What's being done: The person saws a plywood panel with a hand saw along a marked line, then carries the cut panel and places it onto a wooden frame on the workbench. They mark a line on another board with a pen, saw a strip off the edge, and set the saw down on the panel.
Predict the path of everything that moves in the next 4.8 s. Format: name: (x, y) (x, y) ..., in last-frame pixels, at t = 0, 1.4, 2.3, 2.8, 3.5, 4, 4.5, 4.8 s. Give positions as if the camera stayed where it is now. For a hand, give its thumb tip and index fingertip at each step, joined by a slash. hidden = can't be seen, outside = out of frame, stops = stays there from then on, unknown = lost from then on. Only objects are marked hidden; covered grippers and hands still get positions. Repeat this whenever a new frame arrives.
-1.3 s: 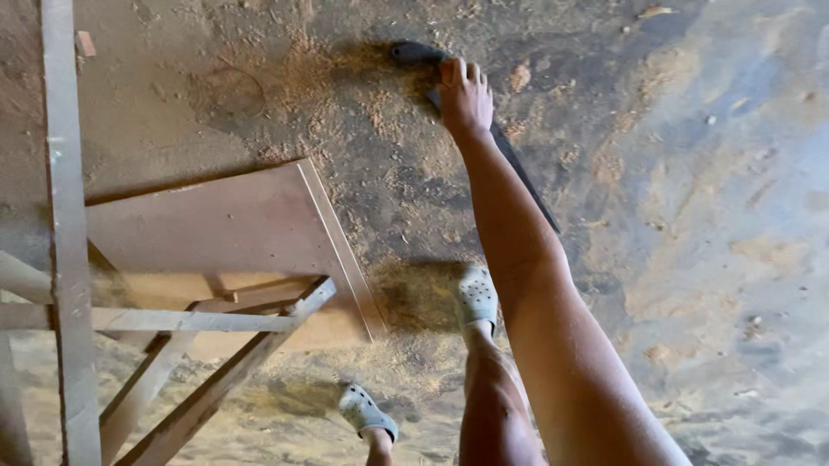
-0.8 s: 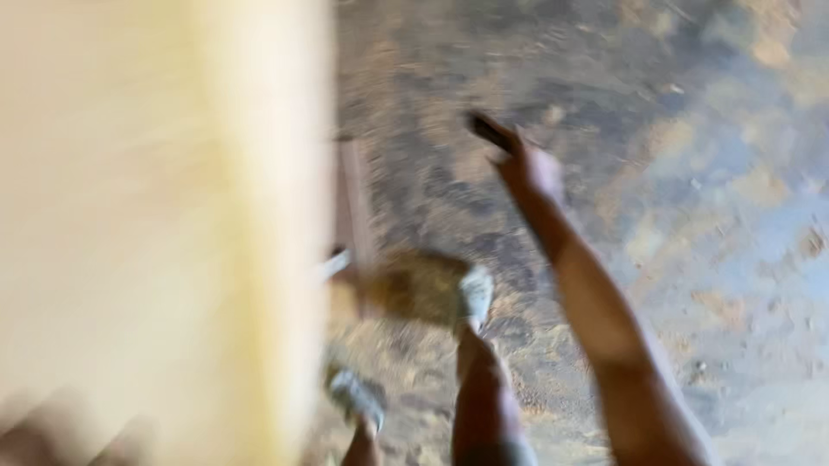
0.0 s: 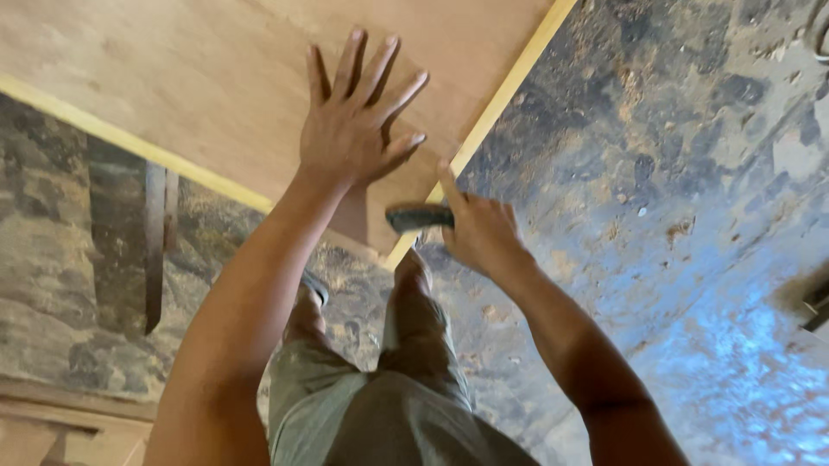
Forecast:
hand saw with orange and black handle: (427, 217) (411, 220) outside hidden hidden hidden hidden hidden
left hand: (414, 148)/(416, 84) outside outside outside outside unknown
right hand: (449, 228)/(445, 159) (401, 155)/(431, 163) outside unknown

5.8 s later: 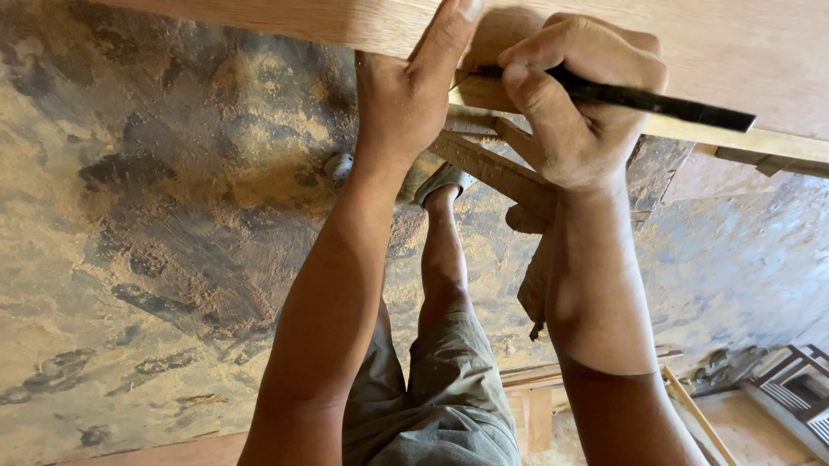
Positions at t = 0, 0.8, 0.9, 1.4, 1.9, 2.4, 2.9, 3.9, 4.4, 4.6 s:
black pen: (615, 96) (573, 77) (571, 57) outside outside outside outside (601, 174) (558, 276) (527, 294)
left hand: (461, 18)/outside (404, 34)/(403, 31) (406, 27)/(404, 22) (426, 115)/(429, 113) (426, 177)/(427, 153) (426, 177)/(424, 144) (417, 196)/(417, 169) (354, 87)/(349, 67) (308, 149)/(224, 100) (302, 57)/outside
right hand: (531, 68)/(520, 76) (503, 65)/(492, 78) (508, 45)/(498, 56) outside outside outside outside unknown

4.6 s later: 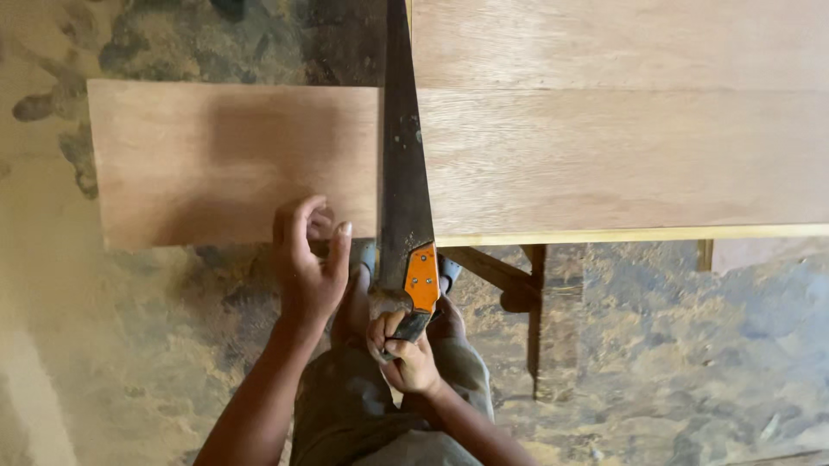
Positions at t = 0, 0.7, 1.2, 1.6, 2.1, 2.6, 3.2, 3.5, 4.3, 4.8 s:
hand saw with orange and black handle: (407, 181) (396, 198) (393, 199) (395, 197) (395, 198) (393, 205) (389, 207) (389, 207) (386, 211) (384, 214)
black pen: (482, 334) (455, 379) (408, 251) (410, 253) (410, 253) (415, 250) (430, 281) (430, 282) (428, 285) (427, 289)
left hand: (341, 236)/(324, 222) (404, 317)/(399, 322) (405, 310)/(399, 300) (409, 317)/(396, 327) (407, 319)/(399, 329) (405, 320)/(396, 334) (400, 323)/(388, 342) stops
right hand: (394, 345)/(397, 340) (431, 362)/(419, 381) (404, 260)/(426, 212) (403, 262)/(420, 217) (403, 264)/(418, 218) (402, 270)/(430, 222) (406, 275)/(417, 246) (404, 277)/(415, 246) (401, 278)/(413, 249) (399, 281)/(412, 253)

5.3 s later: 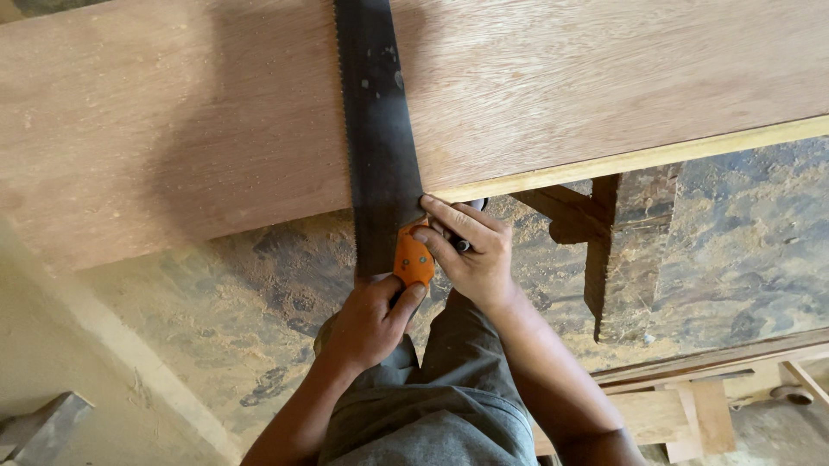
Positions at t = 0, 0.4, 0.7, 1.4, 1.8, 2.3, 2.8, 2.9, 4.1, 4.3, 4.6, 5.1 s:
black pen: (455, 239) (455, 239) (454, 240) (456, 240) (456, 241) (458, 240) (460, 240) (461, 239) (463, 241) (461, 242) (460, 241) (647, 196)
right hand: (416, 232)/(427, 195) (417, 232)/(427, 195) (416, 233)/(428, 196) (416, 234)/(428, 196) (417, 234)/(428, 197) (417, 234)/(428, 196) (419, 233)/(430, 195) (419, 233)/(430, 194) (422, 236)/(436, 196) (420, 236)/(433, 196) (420, 239)/(433, 197) (628, 165)/(535, 125)

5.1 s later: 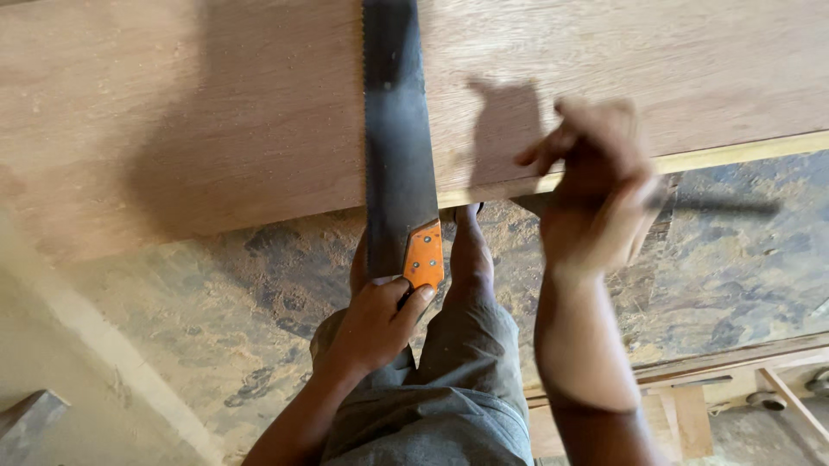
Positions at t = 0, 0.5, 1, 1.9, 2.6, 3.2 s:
black pen: (661, 203) (466, 228) (449, 228) (451, 225) (474, 229) (576, 120)
right hand: (644, 172)/(552, 131) (443, 208)/(446, 168) (426, 209)/(435, 173) (426, 210)/(436, 172) (437, 210)/(443, 192) (642, 96)/(528, 80)

